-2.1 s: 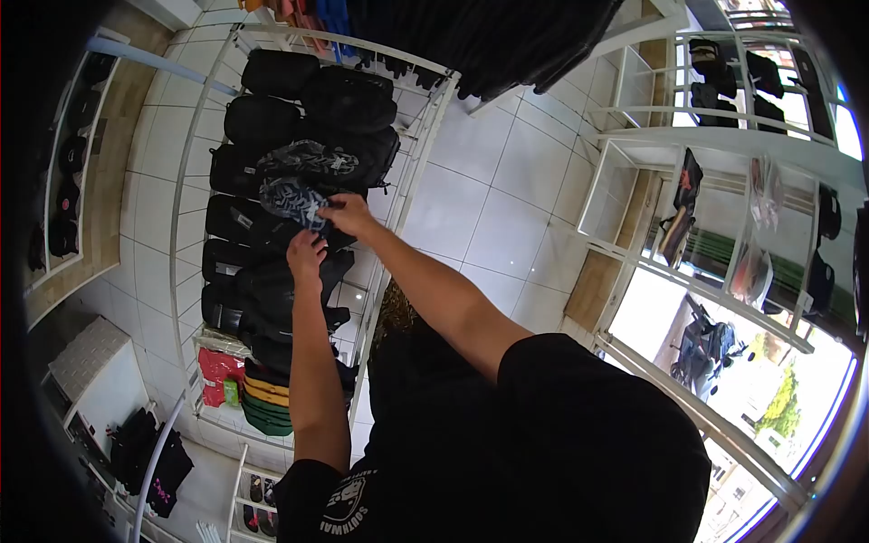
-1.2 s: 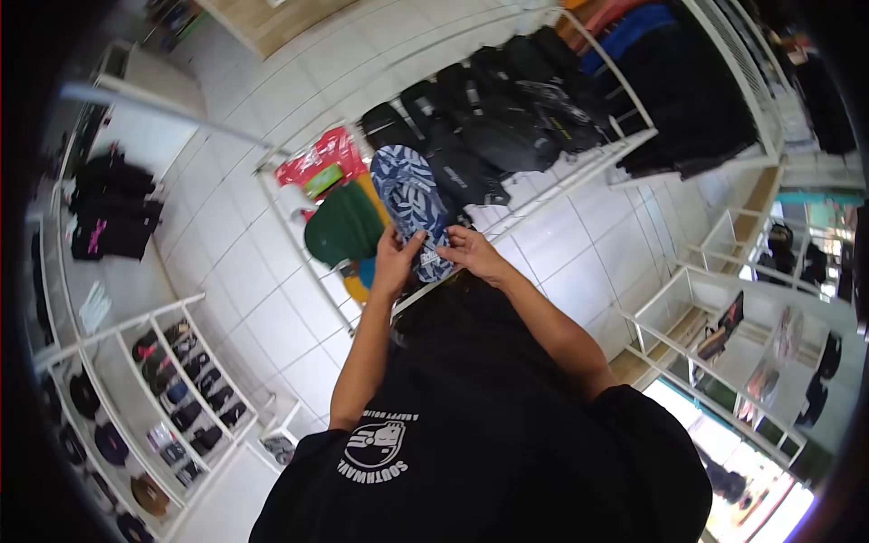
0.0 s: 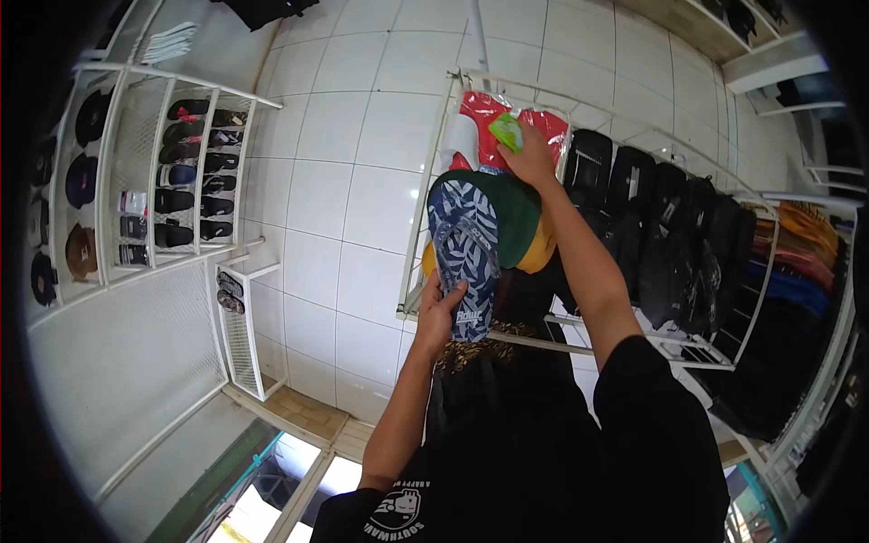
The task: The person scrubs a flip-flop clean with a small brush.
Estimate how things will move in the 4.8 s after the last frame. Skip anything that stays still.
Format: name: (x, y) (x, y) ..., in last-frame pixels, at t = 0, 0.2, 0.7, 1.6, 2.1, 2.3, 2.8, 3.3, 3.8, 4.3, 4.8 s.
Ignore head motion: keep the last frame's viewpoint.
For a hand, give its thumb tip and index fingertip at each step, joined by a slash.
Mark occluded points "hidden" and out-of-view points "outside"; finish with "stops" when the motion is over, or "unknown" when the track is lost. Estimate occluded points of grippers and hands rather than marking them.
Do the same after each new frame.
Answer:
blue leaf-patterned flip-flop: (464, 251) (479, 261) (598, 358) (652, 421) (632, 426) (634, 430) (635, 419) (638, 418) (631, 414) (626, 419) (623, 432)
small green scrub brush: (506, 132) (545, 194) (658, 387) (643, 451) (659, 448) (679, 441) (659, 435) (621, 442) (637, 445) (665, 435) (682, 432)
left hand: (464, 282)/(461, 262) (463, 293)/(465, 272) (566, 423)/(570, 323) (635, 426)/(660, 389) (627, 426)/(655, 392) (625, 430)/(654, 398) (630, 420)/(655, 385) (625, 418)/(652, 386) (623, 415)/(650, 381) (619, 417)/(645, 382) (619, 431)/(648, 399)
right hand: (500, 145)/(516, 118) (523, 204)/(524, 190) (626, 370)/(640, 354) (619, 450)/(654, 447) (637, 445)/(672, 442) (657, 436)/(692, 435) (637, 434)/(673, 427) (605, 443)/(630, 436) (616, 443)/(646, 440) (647, 432)/(678, 431) (664, 431)/(696, 426)

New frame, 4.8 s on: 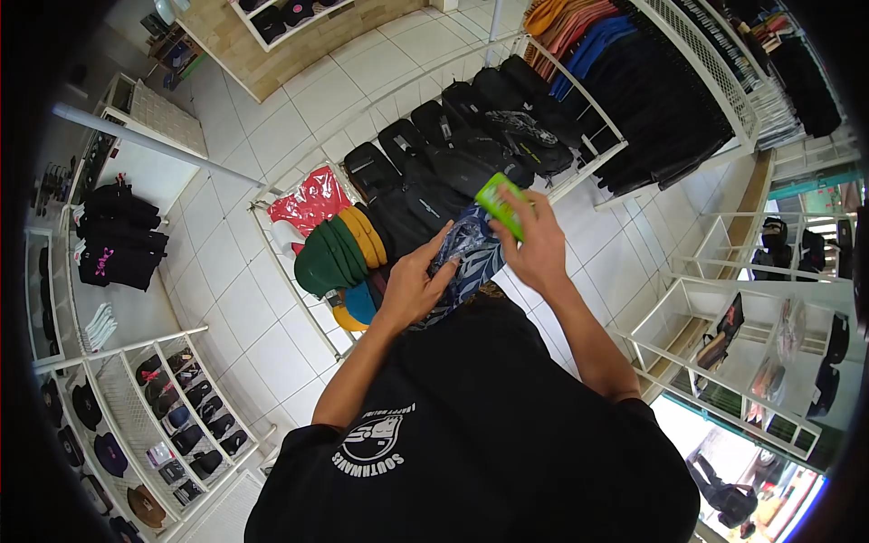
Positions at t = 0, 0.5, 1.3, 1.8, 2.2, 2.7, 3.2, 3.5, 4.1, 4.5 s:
blue leaf-patterned flip-flop: (467, 258) (460, 249) (453, 241) (447, 238) (452, 239) (463, 235) (463, 237) (470, 242) (455, 242) (441, 232)
small green scrub brush: (504, 204) (506, 214) (507, 212) (478, 245) (500, 221) (498, 241) (491, 250) (524, 215) (497, 216) (476, 241)
left hand: (456, 260)/(450, 222) (449, 253)/(438, 219) (439, 247)/(429, 214) (439, 248)/(427, 217) (440, 244)/(430, 213) (451, 244)/(442, 213) (452, 245)/(443, 211) (453, 250)/(445, 216) (444, 248)/(434, 214) (429, 238)/(417, 207)
right hand: (499, 222)/(505, 188) (497, 234)/(509, 198) (498, 229)/(507, 193) (482, 266)/(468, 235) (490, 244)/(500, 205) (489, 262)/(490, 229) (490, 269)/(488, 237) (516, 232)/(530, 197) (494, 229)/(502, 196) (476, 260)/(476, 228)

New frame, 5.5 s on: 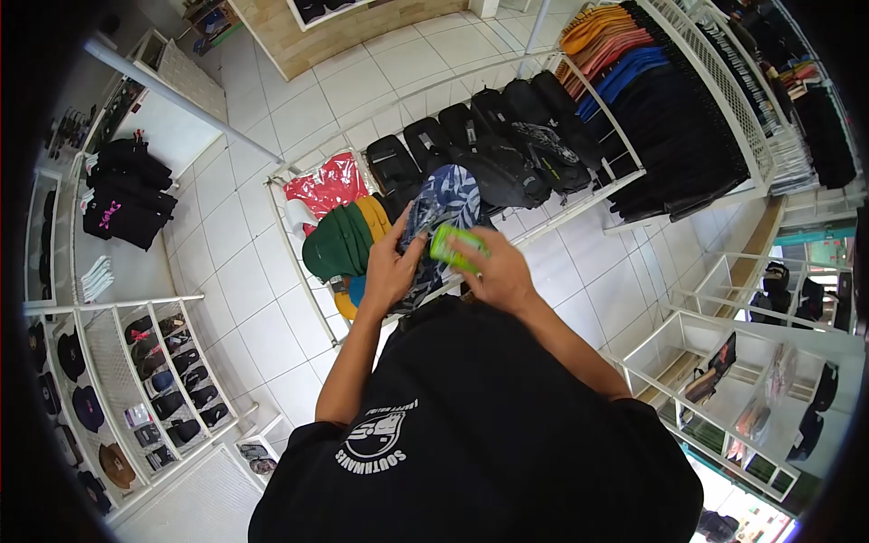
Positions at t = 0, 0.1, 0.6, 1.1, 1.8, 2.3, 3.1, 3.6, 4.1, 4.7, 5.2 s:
blue leaf-patterned flip-flop: (437, 223) (434, 236) (409, 214) (400, 238) (418, 246) (417, 240) (378, 262) (345, 304) (391, 264) (391, 263) (388, 276)
small green scrub brush: (458, 248) (484, 210) (476, 218) (468, 213) (442, 209) (440, 239) (408, 187) (333, 274) (378, 192) (380, 207) (376, 226)
left hand: (424, 233)/(414, 203) (423, 239)/(413, 209) (402, 220)/(392, 209) (325, 230)/(341, 221) (383, 250)/(393, 249) (387, 248)/(393, 244) (340, 281)/(348, 272) (316, 314)/(324, 303) (363, 290)/(365, 281) (375, 289)/(370, 284) (371, 304)/(370, 295)
right hand: (459, 271)/(450, 237) (475, 227)/(487, 190) (477, 223)/(482, 197) (458, 256)/(447, 215) (437, 229)/(438, 181) (444, 259)/(429, 215) (398, 213)/(401, 170) (336, 272)/(324, 229) (380, 216)/(367, 177) (395, 228)/(363, 201) (389, 235)/(356, 209)

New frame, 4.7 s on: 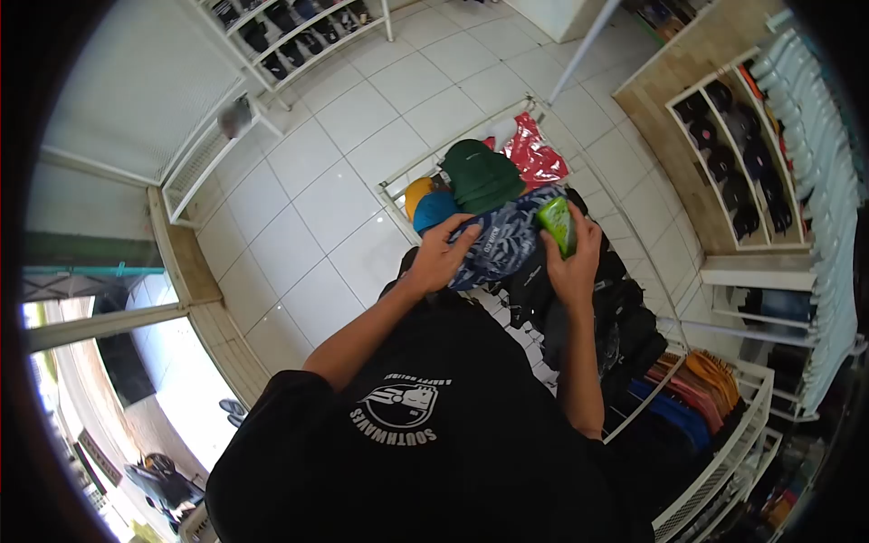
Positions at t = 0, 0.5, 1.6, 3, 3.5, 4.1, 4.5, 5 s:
blue leaf-patterned flip-flop: (502, 240) (488, 239) (482, 219) (475, 202) (478, 196) (484, 212) (475, 226) (479, 225)
small green scrub brush: (557, 224) (538, 222) (581, 201) (489, 241) (494, 233) (547, 194) (505, 196) (532, 184)
left hand: (476, 228)/(476, 221) (459, 226)/(463, 223) (434, 207)/(442, 207) (463, 206)/(453, 175) (464, 205)/(460, 174) (471, 222)/(471, 184) (468, 230)/(471, 189) (469, 234)/(472, 194)
right hand: (538, 240)/(560, 207) (531, 235)/(552, 200) (565, 201)/(591, 184) (484, 250)/(505, 210) (488, 244)/(512, 206) (525, 204)/(556, 175) (510, 200)/(534, 166) (511, 192)/(540, 166)

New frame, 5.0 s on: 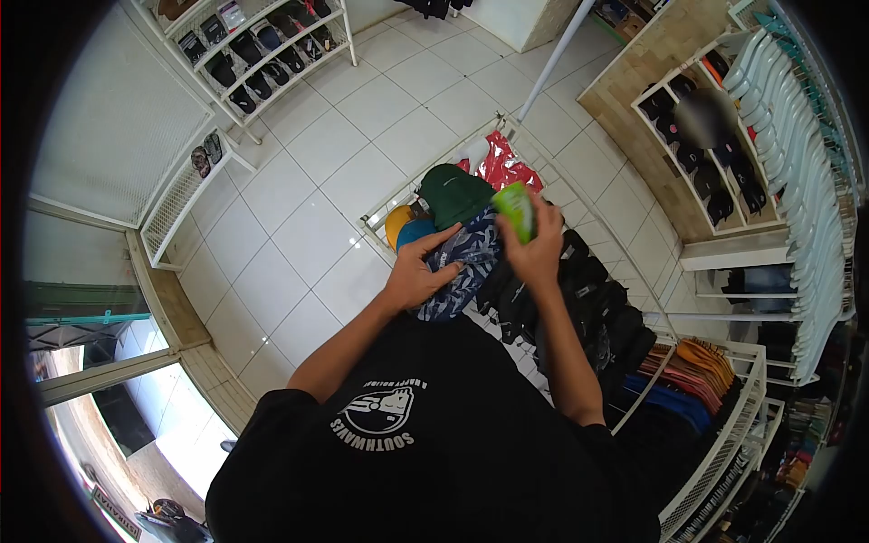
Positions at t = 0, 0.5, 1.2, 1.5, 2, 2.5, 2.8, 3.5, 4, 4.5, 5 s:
blue leaf-patterned flip-flop: (467, 257) (469, 258) (469, 252) (470, 249) (460, 253) (478, 279) (472, 269) (473, 202) (498, 228) (497, 227) (493, 244)
small green scrub brush: (515, 212) (525, 208) (529, 201) (541, 200) (497, 223) (550, 231) (533, 265) (506, 257) (547, 215) (505, 259) (540, 231)
left hand: (459, 267)/(458, 226) (460, 271)/(460, 231) (460, 268)/(460, 224) (457, 263)/(458, 219) (452, 261)/(456, 218) (454, 280)/(485, 240) (452, 254)/(483, 211) (500, 216)/(460, 185) (487, 235)/(482, 197) (479, 238)/(477, 201) (478, 246)/(479, 210)
right hand: (496, 222)/(521, 193) (503, 220)/(530, 195) (507, 211)/(535, 183) (516, 210)/(543, 186) (491, 231)/(517, 198) (537, 249)/(542, 215) (520, 296)/(515, 256) (470, 272)/(488, 239) (534, 230)/(564, 199) (510, 263)/(525, 219) (527, 248)/(548, 210)

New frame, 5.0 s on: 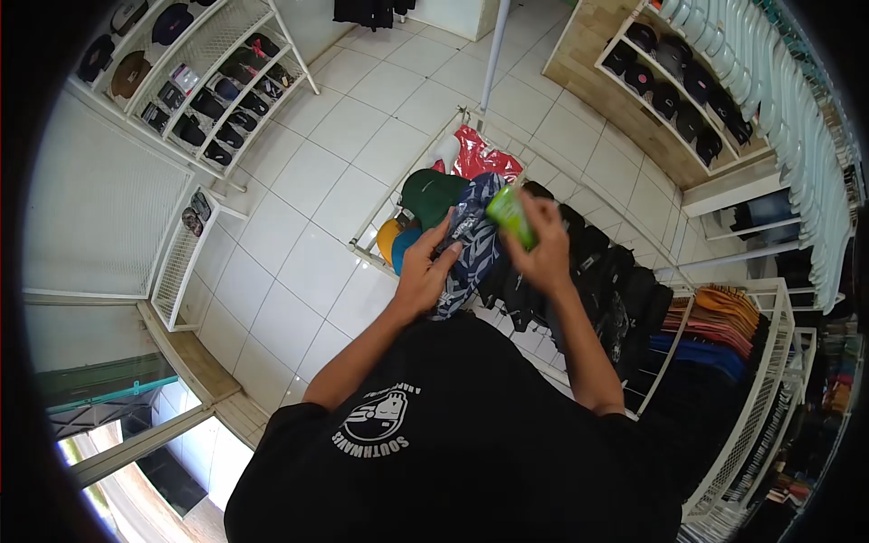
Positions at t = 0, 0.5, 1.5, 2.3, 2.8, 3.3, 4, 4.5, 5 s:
blue leaf-patterned flip-flop: (470, 240) (467, 244) (457, 240) (449, 243) (447, 230) (450, 228) (450, 245) stops
small green scrub brush: (511, 217) (518, 210) (479, 259) (488, 214) (443, 291) (445, 288) (510, 174) (511, 172) (525, 175)
left hand: (455, 246)/(449, 211) (452, 248)/(445, 217) (444, 248)/(439, 220) (448, 220)/(457, 225) (440, 210)/(453, 226) (438, 211)/(453, 220) (445, 216)/(455, 234) (446, 221)/(454, 229) (449, 226)/(459, 237)
right hand: (503, 237)/(513, 195) (497, 240)/(507, 199) (486, 258)/(493, 216) (470, 241)/(488, 197) (449, 298)/(441, 250) (449, 294)/(442, 245) (494, 191)/(518, 151) (494, 191)/(520, 148) (511, 187)/(533, 153)

